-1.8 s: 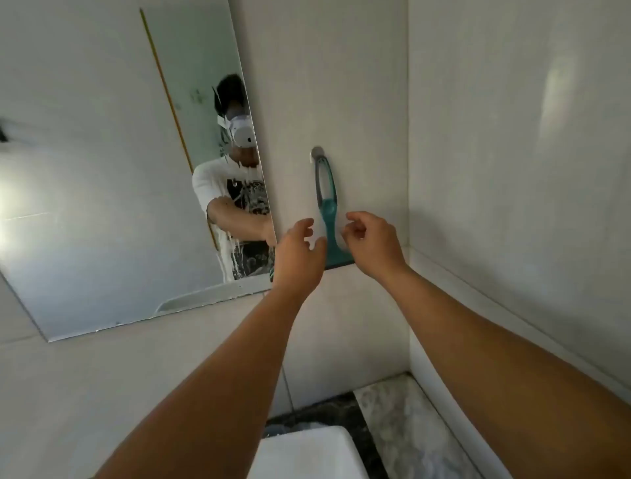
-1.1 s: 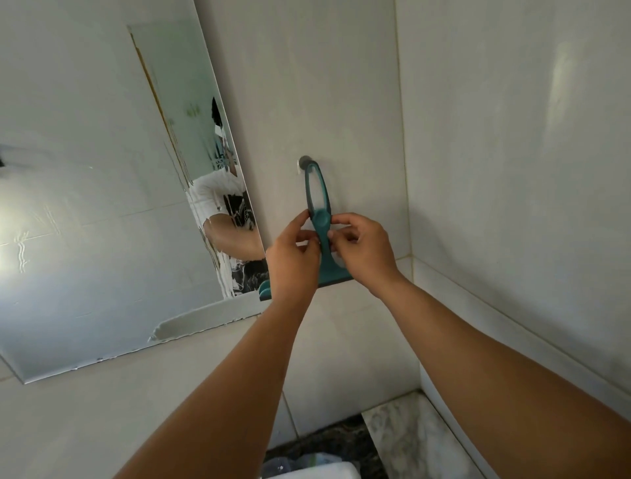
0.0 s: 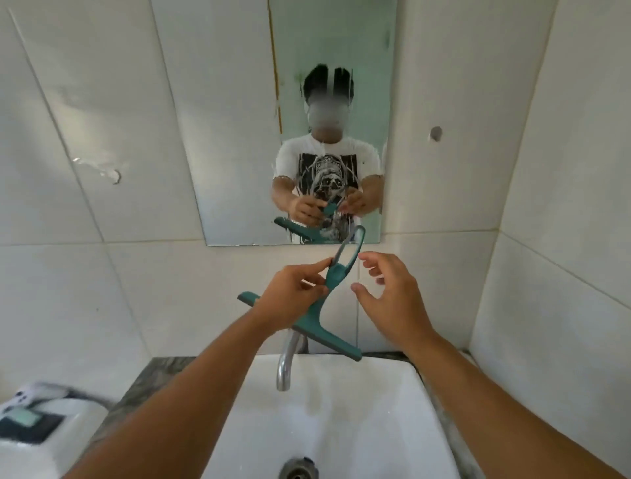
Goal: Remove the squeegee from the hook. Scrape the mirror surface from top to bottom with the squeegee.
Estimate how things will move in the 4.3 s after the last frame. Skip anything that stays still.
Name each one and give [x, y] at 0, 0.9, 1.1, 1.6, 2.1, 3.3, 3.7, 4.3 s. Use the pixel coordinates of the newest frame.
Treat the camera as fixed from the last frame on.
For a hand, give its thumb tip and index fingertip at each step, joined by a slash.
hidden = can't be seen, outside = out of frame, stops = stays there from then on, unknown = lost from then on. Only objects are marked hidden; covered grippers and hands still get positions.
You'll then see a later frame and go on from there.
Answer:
teal squeegee: [321, 296] [248, 269] [241, 269] [244, 265] [256, 250] outside outside outside
left hand: [325, 286]/[336, 265] [226, 271]/[223, 245] [209, 265]/[203, 245] [220, 260]/[224, 243] [237, 252]/[240, 234] [182, 149]/[177, 124] [190, 156]/[183, 128] [184, 156]/[180, 130]
right hand: [352, 284]/[359, 255] [273, 291]/[283, 261] [264, 294]/[276, 267] [256, 294]/[271, 269] [254, 286]/[262, 251] outside outside outside

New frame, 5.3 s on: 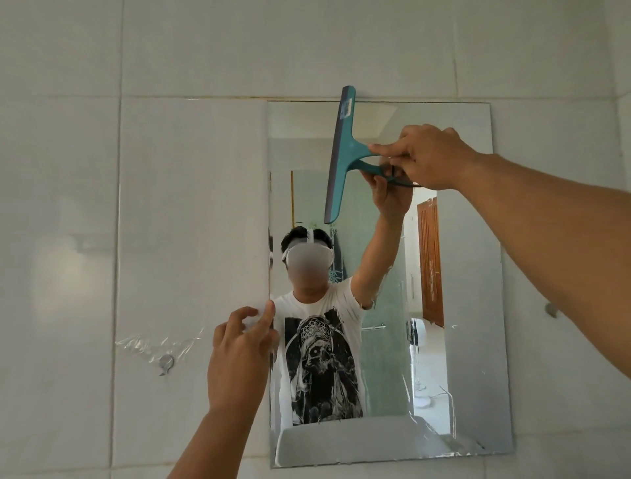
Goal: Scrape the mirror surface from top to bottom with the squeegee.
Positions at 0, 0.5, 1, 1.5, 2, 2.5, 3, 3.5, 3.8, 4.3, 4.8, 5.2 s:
teal squeegee: [367, 150] [382, 157] [441, 179] [465, 224] [424, 258] [375, 273] [344, 320] [357, 329] [372, 329] [472, 339] [481, 384] [443, 415]
left hand: [270, 339]/[273, 307] [269, 341]/[276, 308] [265, 344]/[272, 308] [266, 341]/[275, 309] [270, 335]/[275, 307] [268, 339]/[273, 309] [266, 336]/[273, 312] [269, 332]/[265, 311] [270, 332]/[268, 294] [264, 336]/[275, 298] stops
right hand: [393, 156]/[371, 145] [408, 166]/[384, 152] [464, 192]/[445, 173] [468, 246]/[466, 222] [411, 267]/[422, 253] [357, 288]/[378, 268] [340, 351]/[348, 312] [366, 365]/[359, 322] [396, 358]/[374, 323] [498, 366]/[471, 330] [483, 421]/[480, 380] [422, 436]/[442, 406]

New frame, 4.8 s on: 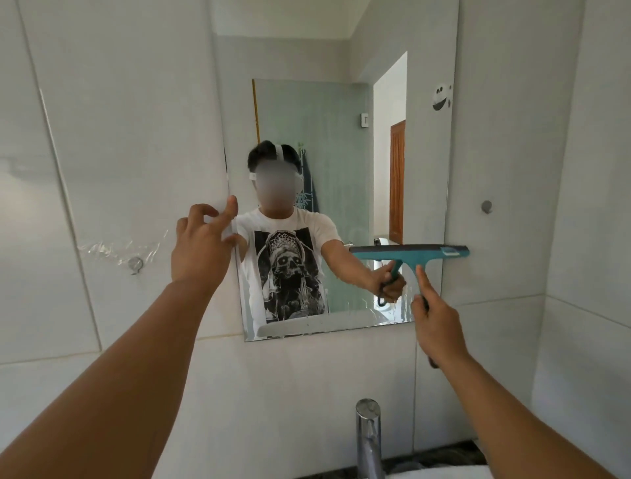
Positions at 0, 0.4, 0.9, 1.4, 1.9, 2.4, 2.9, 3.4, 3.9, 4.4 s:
teal squeegee: [418, 267] [385, 291] [345, 306] [291, 325] [292, 342] [306, 339] [363, 326] [426, 327] [422, 341] [412, 373]
left hand: [233, 235]/[234, 200] [237, 241]/[233, 200] [238, 239]/[231, 199] [237, 240]/[231, 199] [245, 275]/[232, 238] [251, 319]/[239, 273] [250, 322]/[240, 275] [248, 320]/[242, 275] [249, 320]/[242, 275] [274, 333]/[264, 288]
right hand: [416, 294]/[417, 264] [367, 307]/[385, 286] [324, 322]/[345, 298] [275, 351]/[293, 317] [294, 372]/[296, 331] [331, 361]/[305, 329] [395, 347]/[359, 325] [445, 356]/[424, 323] [425, 368]/[422, 334] [417, 400]/[417, 355]

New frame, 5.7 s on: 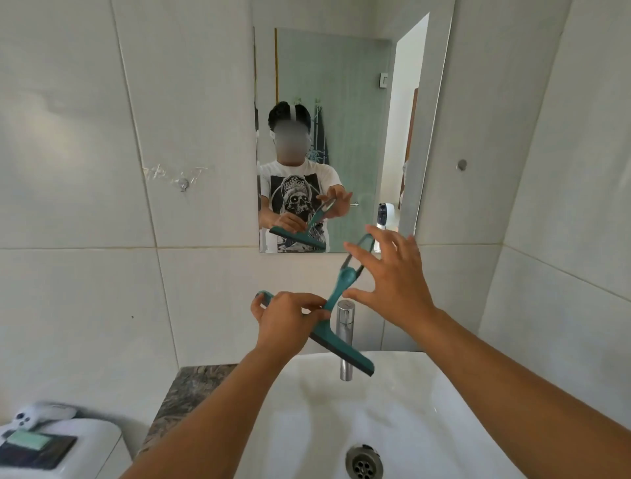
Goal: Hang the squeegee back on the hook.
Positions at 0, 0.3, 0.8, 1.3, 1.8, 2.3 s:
teal squeegee: [330, 303] [336, 296] [394, 303] [452, 266] [469, 221] [462, 220]
left hand: [323, 302]/[325, 301] [330, 297]/[330, 295] [383, 291]/[376, 281] [447, 246]/[441, 234] [463, 202]/[459, 189] [456, 208]/[453, 194]
right hand: [341, 292]/[348, 245] [350, 278]/[366, 252] [399, 280]/[410, 259] [457, 250]/[463, 231] [473, 206]/[475, 189] [465, 210]/[466, 194]

